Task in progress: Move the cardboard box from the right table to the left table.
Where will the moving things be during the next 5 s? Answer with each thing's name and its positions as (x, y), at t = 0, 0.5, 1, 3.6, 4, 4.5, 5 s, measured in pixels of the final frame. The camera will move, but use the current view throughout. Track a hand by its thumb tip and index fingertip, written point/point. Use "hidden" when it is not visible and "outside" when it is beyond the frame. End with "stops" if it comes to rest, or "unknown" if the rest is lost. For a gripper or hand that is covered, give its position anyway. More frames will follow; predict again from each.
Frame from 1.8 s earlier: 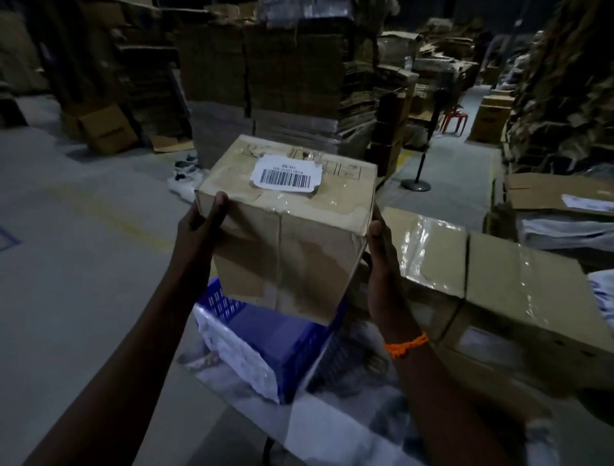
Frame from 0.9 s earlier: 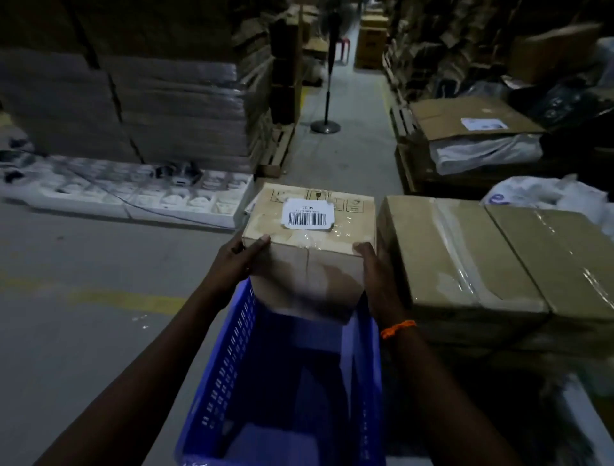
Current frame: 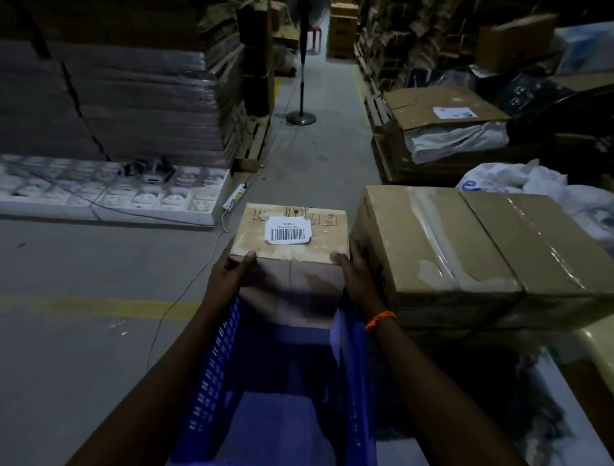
light tan cardboard box with barcode: (291, 261) (315, 275) stops
left hand: (253, 256)/(249, 241) (364, 373)/(352, 361) outside unknown
right hand: (330, 255)/(336, 239) (391, 383)/(378, 369) outside unknown

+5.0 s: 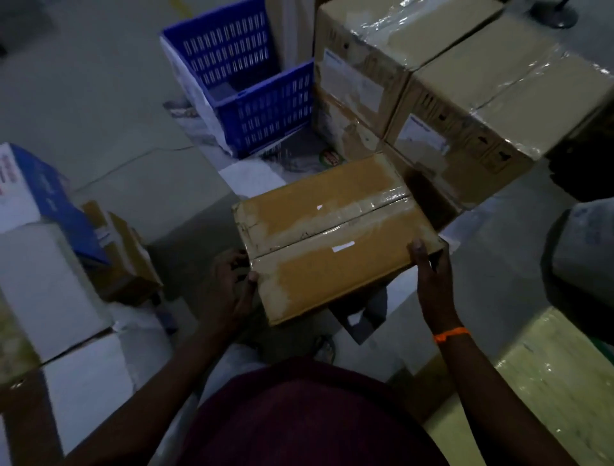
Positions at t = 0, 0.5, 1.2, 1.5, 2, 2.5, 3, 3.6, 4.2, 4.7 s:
brown cardboard box with hazard labels: (336, 240) (326, 219) (287, 176) (284, 176) (271, 171) (285, 177) (271, 168) (242, 180) (261, 203) (273, 205)
left hand: (252, 268)/(246, 259) (247, 226)/(246, 203) (242, 172)/(259, 169) (259, 160)/(272, 153) (239, 166)/(250, 176) (257, 167)/(263, 175) (234, 181)/(249, 194) (193, 155)/(213, 150) (219, 194)/(225, 172) (225, 188)/(222, 163)
right hand: (416, 240)/(421, 231) (436, 240)/(434, 226) (350, 203)/(390, 188) (345, 197)/(392, 195) (359, 199)/(376, 175) (376, 208)/(388, 190) (339, 189)/(343, 164) (320, 220)/(352, 212) (363, 239)/(371, 234) (372, 237)/(371, 240)

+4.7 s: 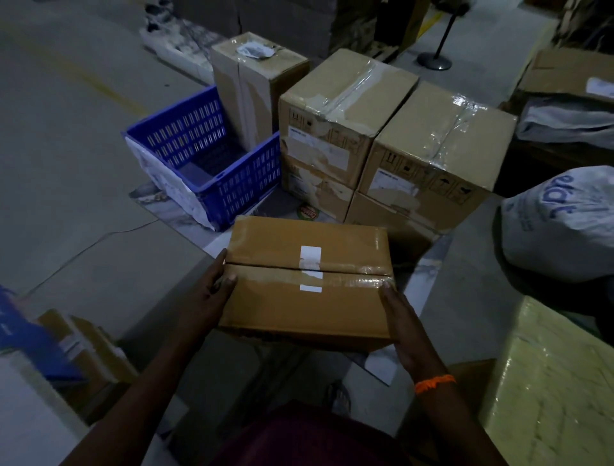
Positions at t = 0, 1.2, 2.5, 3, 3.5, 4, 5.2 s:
brown cardboard box with hazard labels: (309, 283) (276, 244) (310, 246) (337, 264) (338, 263) (337, 264) (320, 287)
left hand: (236, 270)/(224, 246) (240, 205)/(237, 184) (248, 261)/(233, 244) (330, 300)/(275, 271) (351, 272)/(347, 254) (311, 243)/(292, 207) (230, 276)/(241, 287)
right hand: (383, 282)/(377, 283) (335, 263)/(346, 238) (370, 261)/(366, 218) (418, 278)/(403, 270) (419, 276)/(405, 260) (369, 312)/(394, 280) (406, 333)/(397, 325)

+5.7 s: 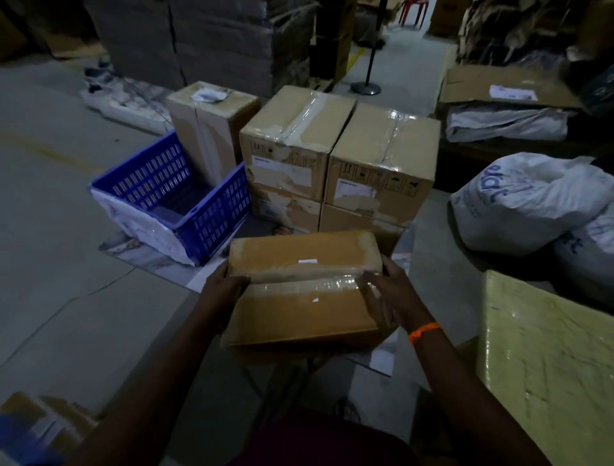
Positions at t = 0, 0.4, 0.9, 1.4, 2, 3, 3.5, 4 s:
brown cardboard box with hazard labels: (307, 293) (310, 281) (310, 303) (305, 302) (286, 259) (235, 244) (169, 162) (87, 60)
left hand: (252, 271)/(248, 254) (212, 262)/(223, 262) (233, 311)/(231, 308) (232, 309)/(227, 294) (197, 265)/(196, 269) (175, 243)/(169, 230) unknown
right hand: (359, 273)/(363, 256) (398, 278)/(393, 265) (390, 325)/(389, 316) (397, 319)/(381, 311) (311, 292)/(363, 249) (254, 289)/(301, 246) unknown

